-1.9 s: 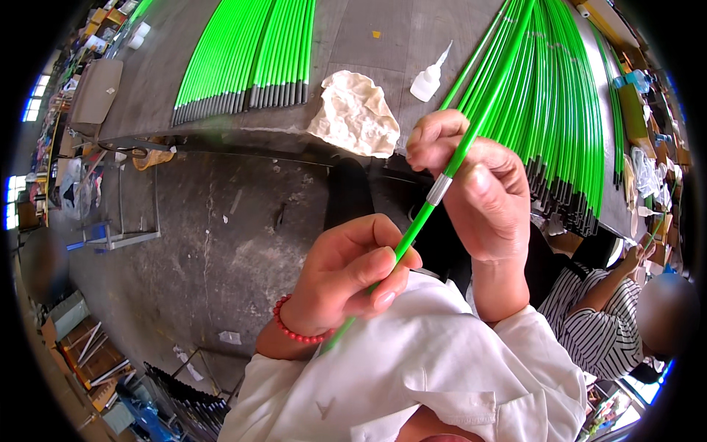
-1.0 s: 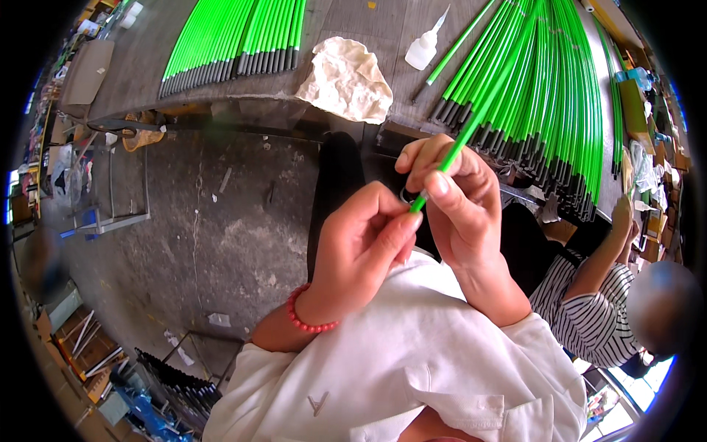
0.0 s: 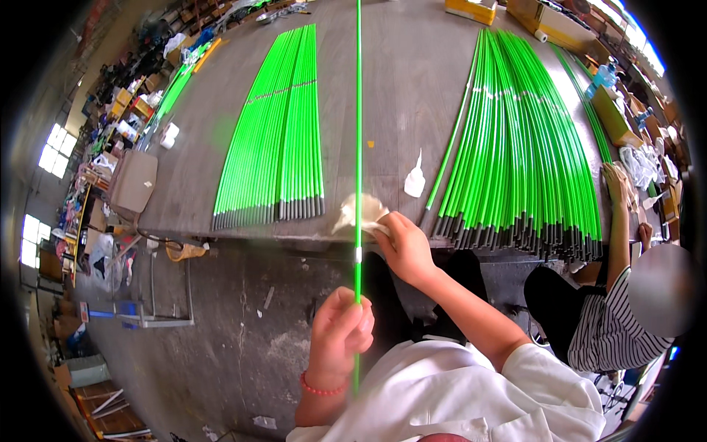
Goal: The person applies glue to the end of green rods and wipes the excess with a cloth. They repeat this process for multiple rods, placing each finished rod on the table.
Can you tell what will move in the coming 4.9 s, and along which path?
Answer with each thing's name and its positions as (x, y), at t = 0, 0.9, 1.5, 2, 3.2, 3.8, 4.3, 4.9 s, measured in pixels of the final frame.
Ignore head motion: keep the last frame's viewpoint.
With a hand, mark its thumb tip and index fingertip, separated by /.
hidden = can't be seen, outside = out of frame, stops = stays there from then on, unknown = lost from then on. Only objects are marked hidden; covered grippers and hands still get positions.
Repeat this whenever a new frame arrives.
green rod with silver band: (358, 255) (424, 262) (427, 257) (434, 255) (439, 264) (295, 83) (279, 91) hidden
cream wiping cloth: (362, 214) (406, 258) (413, 264) (414, 267) (441, 326) (407, 315) (463, 313) (530, 260)
left hand: (355, 305)/(362, 305) (411, 325)/(401, 320) (408, 313)/(413, 320) (413, 310)/(413, 323) (402, 326)/(420, 343) (292, 323)/(289, 312) (270, 190)/(263, 178) (283, 206)/(276, 196)
right hand: (380, 234)/(380, 229) (432, 292)/(420, 276) (439, 287)/(426, 275) (442, 287)/(427, 280) (442, 289)/(420, 285) (397, 263)/(382, 262) (464, 262)/(459, 269) (535, 209)/(548, 213)

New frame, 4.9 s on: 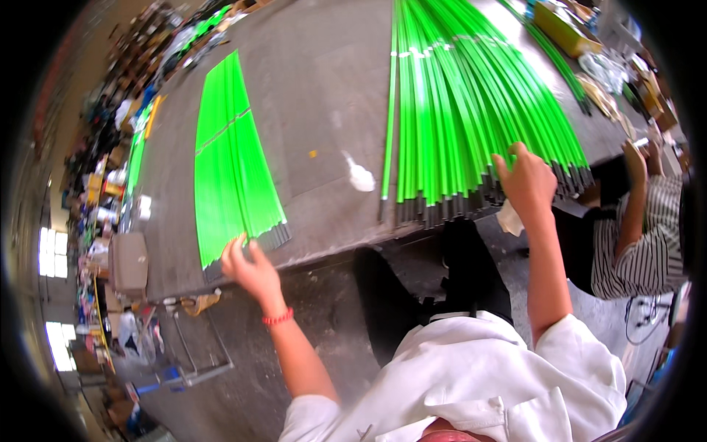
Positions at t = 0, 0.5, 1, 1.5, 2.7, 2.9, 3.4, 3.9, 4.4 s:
green rod with silver band: hidden (474, 60) (377, 75) (268, 184) (336, 257) (356, 253) (380, 246) (386, 247) (388, 246)
cream wiping cloth: (510, 218) (505, 217) (448, 323) (427, 331) (451, 276) (476, 286) (488, 278) (474, 278) (476, 278)
white glue bottle with long nozzle: (360, 176) (360, 176) (360, 176) (360, 176) (439, 207) (478, 223) (515, 268) (493, 286) (494, 288)
left hand: (253, 244)/(244, 237) (291, 290)/(288, 285) (462, 235)/(420, 175) (283, 217)/(270, 185) (347, 320)/(329, 281) (365, 316)/(347, 274) (391, 310)/(376, 302) (395, 311)/(379, 308) (396, 311)/(383, 309)
right hand: (501, 160)/(517, 160) (500, 167)/(511, 171) (450, 283)/(459, 278) (397, 318)/(402, 310) (441, 214)/(433, 174) (483, 244)/(482, 198) (520, 299)/(534, 242) (490, 337)/(517, 263) (491, 340)/(516, 266)

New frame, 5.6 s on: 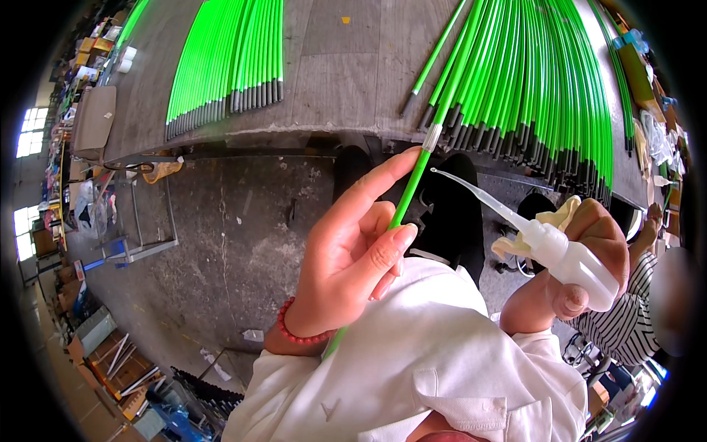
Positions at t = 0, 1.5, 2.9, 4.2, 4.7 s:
green rod with silver band: (432, 137) (416, 146) (397, 177) (404, 148) (415, 153)
cream wiping cloth: (532, 234) (523, 240) (418, 251) (454, 237) (441, 249)
white glue bottle with long nozzle: (569, 261) (577, 220) (381, 76) stops
left hand: (414, 234)/(409, 165) (388, 221)/(399, 217) (345, 254)/(377, 263) (422, 227)/(396, 184) (416, 231)/(395, 193)
right hand: (548, 331)/(577, 246) (597, 252)/(583, 184) (441, 154)/(391, 142) (506, 136)/(467, 148) (449, 247)/(442, 224)

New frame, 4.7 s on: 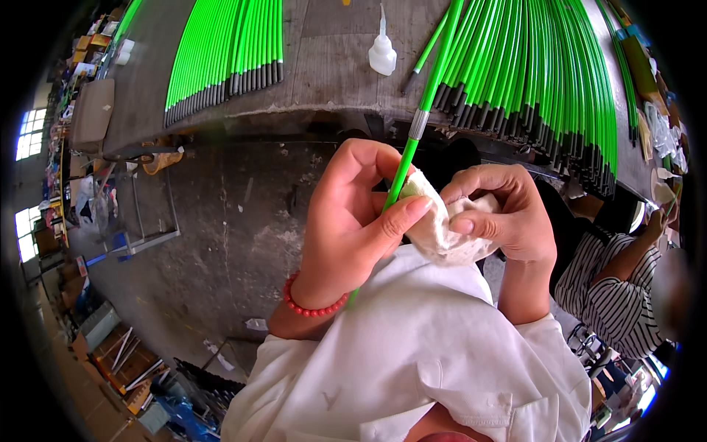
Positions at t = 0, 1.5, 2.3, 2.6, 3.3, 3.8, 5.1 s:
green rod with silver band: (419, 124) (491, 166) (484, 163) (493, 168) (504, 175) (510, 166) outside
cream wiping cloth: (447, 224) (458, 175) (461, 195) (464, 192) (461, 193) (474, 228) hidden
left hand: (420, 204)/(398, 166) (436, 225)/(427, 234) (440, 226)/(432, 230) (447, 230)/(437, 232) (446, 232)/(447, 242) (430, 230)/(432, 236) (223, 100)/(214, 93)
right hand: (456, 224)/(448, 200) (484, 181)/(489, 173) (504, 180)/(460, 155) (497, 186)/(467, 172) (489, 196)/(473, 190) (495, 193)/(471, 189) (567, 123)/(584, 133)

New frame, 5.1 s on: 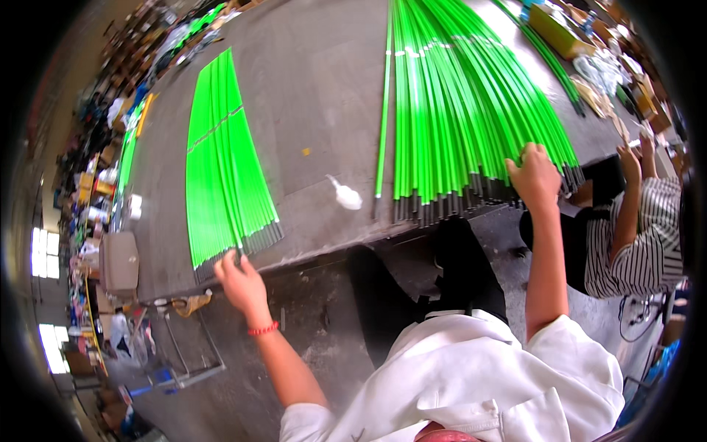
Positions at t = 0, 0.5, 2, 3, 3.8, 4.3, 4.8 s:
green rod with silver band: (215, 131) (228, 207) stops
green rod with silver band: hidden (487, 60) (306, 276) (368, 239) (380, 243) stops
cream wiping cloth: hidden hidden (385, 237) (475, 272) (494, 249) stops
white glue bottle with long nozzle: (347, 196) (347, 196) (348, 188) (490, 260) (491, 281) stops
left hand: (242, 258)/(234, 254) (291, 295)/(292, 289) (310, 319)/(305, 287) (379, 297)/(372, 286) (390, 300)/(381, 295) (391, 299)/(382, 300) (384, 296)/(389, 298)
right hand: (511, 161)/(529, 156) (527, 160)/(534, 170) (346, 200)/(354, 188) (473, 299)/(499, 238) (475, 313)/(506, 265) stops

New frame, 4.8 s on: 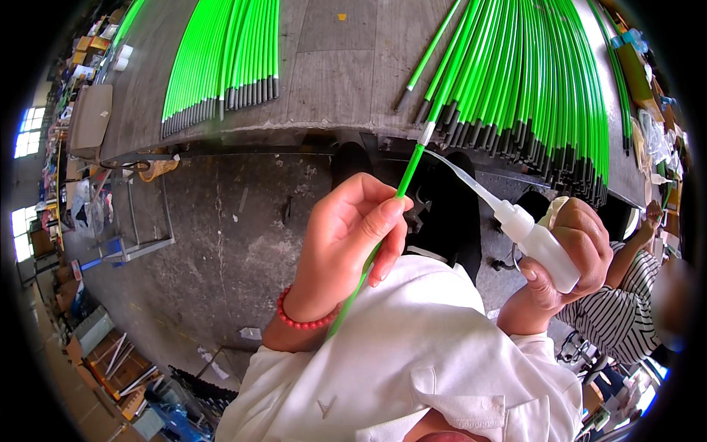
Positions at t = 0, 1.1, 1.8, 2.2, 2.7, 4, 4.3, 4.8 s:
green rod with silver band: (426, 133) (416, 132) (259, 130) (284, 143) (375, 181) (400, 184) (423, 180) (411, 166)
cream wiping cloth: (552, 210) (552, 213) (408, 141) (428, 170) (380, 239) (452, 266) (445, 269) (429, 236)
white glue bottle with long nozzle: (539, 244) (543, 245) (403, 69) (373, 80) stops
left hand: (397, 203)/(401, 210) (385, 205)/(397, 214) (263, 201)/(279, 194) (271, 221)/(293, 218) (334, 244)/(361, 255) (377, 238)/(392, 231) (429, 258)/(411, 203) (402, 238)/(385, 207)
right hand: (502, 275)/(550, 237) (522, 275)/(553, 228) (381, 79)/(391, 71) (394, 105)/(414, 71) (381, 170)/(374, 183) (438, 224)/(429, 201) (461, 190)/(450, 182) (457, 210)/(462, 206)

